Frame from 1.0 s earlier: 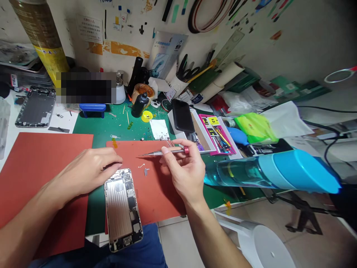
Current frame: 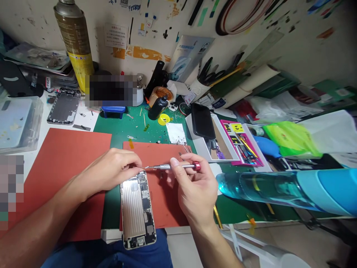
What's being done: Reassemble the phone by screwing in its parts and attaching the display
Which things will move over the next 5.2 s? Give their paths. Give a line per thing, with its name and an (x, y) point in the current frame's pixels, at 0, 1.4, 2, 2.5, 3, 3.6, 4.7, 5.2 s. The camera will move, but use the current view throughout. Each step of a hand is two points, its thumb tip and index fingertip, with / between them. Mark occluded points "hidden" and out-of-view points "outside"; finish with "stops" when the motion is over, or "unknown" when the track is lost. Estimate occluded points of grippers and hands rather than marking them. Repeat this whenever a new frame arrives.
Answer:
silver precision screwdriver with red cap: (172, 167) (179, 166) (176, 163) (181, 153) (183, 154) (175, 157) stops
left hand: (140, 167)/(139, 173) (137, 167)/(137, 171) (142, 166)/(143, 169) (134, 136)/(132, 139) (135, 130)/(136, 131) (145, 162)/(145, 161) (144, 159)/(144, 163) (144, 157)/(143, 162)
right hand: (172, 160)/(181, 158) (179, 161)/(188, 157) (175, 159)/(183, 156) (179, 151)/(187, 149) (184, 150)/(190, 150) (177, 151)/(182, 151) (175, 154)/(182, 153) (173, 156)/(182, 155)

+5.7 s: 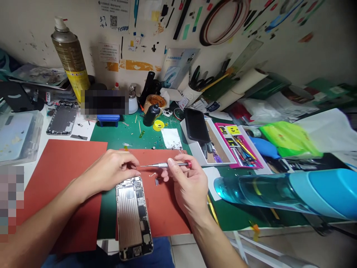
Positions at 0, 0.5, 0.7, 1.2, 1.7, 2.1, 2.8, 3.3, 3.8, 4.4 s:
silver precision screwdriver with red cap: (166, 165) (162, 178) (158, 179) (154, 181) (145, 182) (146, 181) (147, 182) (164, 169) (155, 142) (151, 139)
left hand: (137, 171)/(137, 171) (134, 174)/(137, 179) (133, 174)/(137, 178) (132, 174)/(134, 179) (130, 174)/(134, 180) (130, 174)/(136, 178) (133, 174)/(138, 179) (138, 175)/(141, 181) (125, 150)/(126, 153) (120, 146)/(121, 150)
right hand: (169, 159)/(174, 159) (158, 179)/(163, 170) (155, 179)/(158, 173) (154, 181)/(154, 178) (139, 183)/(136, 181) (141, 181)/(141, 180) (147, 180)/(144, 181) (158, 165)/(169, 163) (155, 139)/(164, 137) (150, 138)/(159, 137)

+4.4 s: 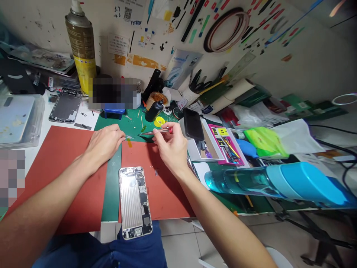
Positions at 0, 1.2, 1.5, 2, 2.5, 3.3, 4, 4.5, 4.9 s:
silver precision screwdriver with red cap: (155, 132) (175, 158) (171, 158) (171, 159) (170, 160) (166, 169) (164, 169) (158, 167) (159, 169)
left hand: (124, 137)/(124, 141) (139, 154)/(142, 154) (142, 159)/(142, 159) (142, 158)/(140, 161) (142, 158)/(140, 162) (136, 162)/(139, 165) (133, 156)/(136, 163) (134, 155)/(136, 159) (134, 155)/(137, 157)
right hand: (155, 130)/(162, 130) (178, 157)/(184, 155) (172, 157)/(179, 155) (171, 158)/(179, 156) (170, 158)/(177, 156) (165, 172)/(168, 165) (162, 172)/(164, 165) (153, 166)/(155, 168) (155, 167)/(153, 166)

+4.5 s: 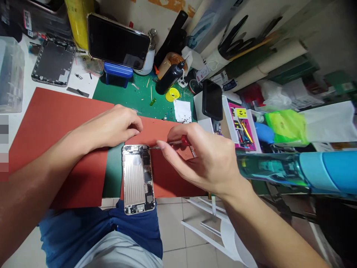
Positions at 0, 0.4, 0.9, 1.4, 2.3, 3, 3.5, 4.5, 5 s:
silver precision screwdriver with red cap: (170, 144) (172, 147) (172, 146) (171, 144) (173, 144) hidden hidden (177, 142) (172, 141)
left hand: (137, 131)/(139, 136) (137, 131)/(140, 134) (138, 132)/(141, 135) (138, 132)/(141, 135) (140, 133)/(141, 136) (144, 132)/(143, 136) (142, 136)/(141, 141) (132, 142)/(129, 147) (133, 142)/(129, 148)

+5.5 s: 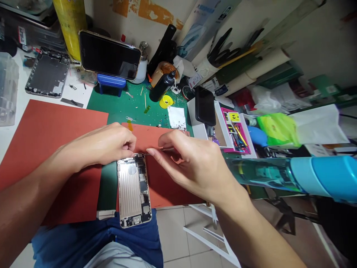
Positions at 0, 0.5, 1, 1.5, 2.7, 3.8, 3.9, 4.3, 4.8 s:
silver precision screwdriver with red cap: (166, 150) (167, 152) (166, 150) (168, 150) (206, 165) (215, 168) (212, 170) (191, 164) (194, 169)
left hand: (131, 152)/(126, 157) (129, 152)/(125, 157) (128, 151)/(125, 157) (128, 151)/(125, 157) (139, 149)/(134, 156) (107, 197)/(114, 194) (108, 197)/(114, 194) (108, 197)/(114, 196) (109, 199)/(115, 198)
right hand: (157, 151)/(162, 156) (157, 148)/(160, 154) (158, 149)/(158, 153) (159, 149)/(159, 155) (191, 163)/(208, 163) (196, 161)/(201, 166) (196, 165)/(198, 171) (186, 166)/(180, 168) (164, 163)/(162, 162)

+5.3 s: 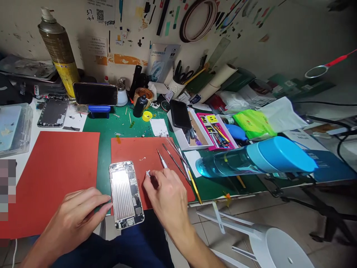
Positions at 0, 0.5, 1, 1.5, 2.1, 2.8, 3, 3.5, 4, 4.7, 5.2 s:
opened phone body with exposed internals: (126, 194) (128, 193) (127, 193) (127, 197) (130, 202) (129, 194) stops
small metal bracket plate: (148, 173) (151, 183) (151, 190) (153, 191) (156, 190) (146, 195) (142, 192) (143, 188) (154, 189) (141, 183) (142, 182)
left hand: (105, 203)/(110, 202) (118, 221)/(117, 205) (118, 227)/(121, 211) (112, 195)/(140, 182) (116, 192)/(128, 188) (126, 208)/(128, 187) (126, 202)/(134, 204) (128, 196)/(135, 200) (132, 195)/(137, 197) (130, 194)/(135, 202) (132, 195)/(139, 198)
right hand: (150, 173)/(149, 176) (154, 186)/(151, 185) (155, 193)/(152, 192) (144, 213)/(147, 208) (162, 193)/(157, 191) (155, 201)/(145, 198) (152, 198)/(141, 198) (148, 194)/(144, 191) (160, 192)/(155, 193) (149, 184)/(143, 189) (151, 182)/(145, 188)

